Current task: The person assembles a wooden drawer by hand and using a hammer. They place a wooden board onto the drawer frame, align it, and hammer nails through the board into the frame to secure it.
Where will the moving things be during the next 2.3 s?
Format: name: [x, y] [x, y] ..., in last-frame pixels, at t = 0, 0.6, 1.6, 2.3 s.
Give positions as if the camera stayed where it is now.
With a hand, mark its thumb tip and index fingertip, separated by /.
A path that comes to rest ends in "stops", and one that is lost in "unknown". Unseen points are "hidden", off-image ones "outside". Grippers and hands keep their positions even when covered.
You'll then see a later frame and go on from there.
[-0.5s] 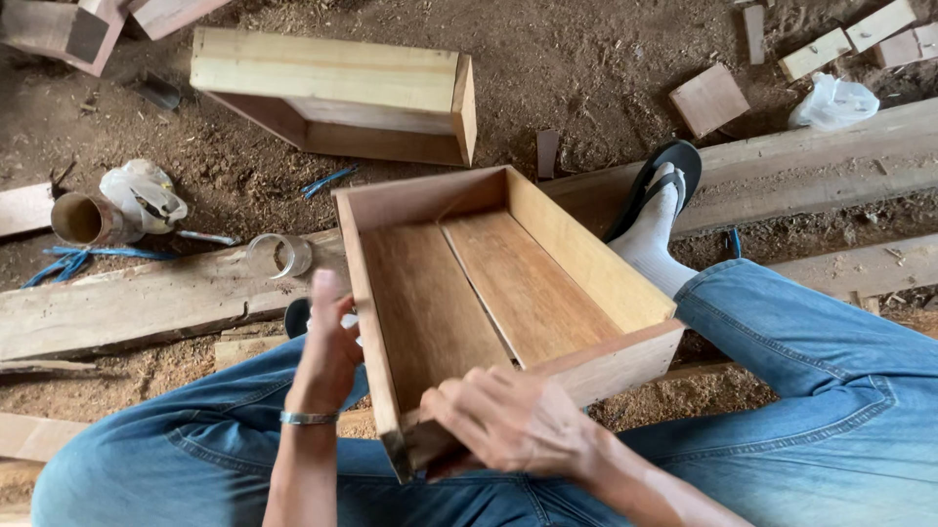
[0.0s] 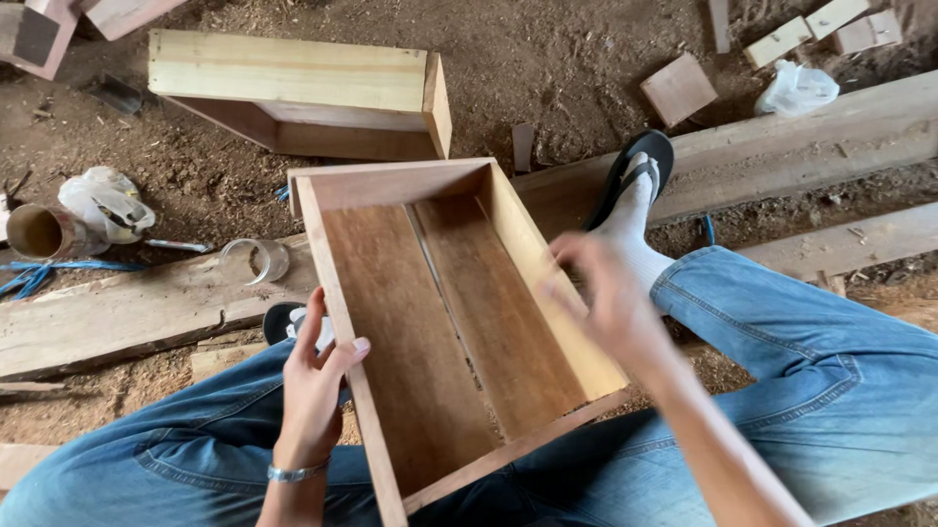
wooden drawer with two-plank bottom: [447, 322] [465, 260] [377, 243] [374, 213]
left hand: [360, 347]/[321, 293] [336, 307]/[349, 284] [304, 252]/[330, 257] [294, 262]/[294, 268]
right hand: [542, 284]/[557, 249] [622, 258]/[612, 219] [512, 347]/[560, 239] [491, 248]/[499, 253]

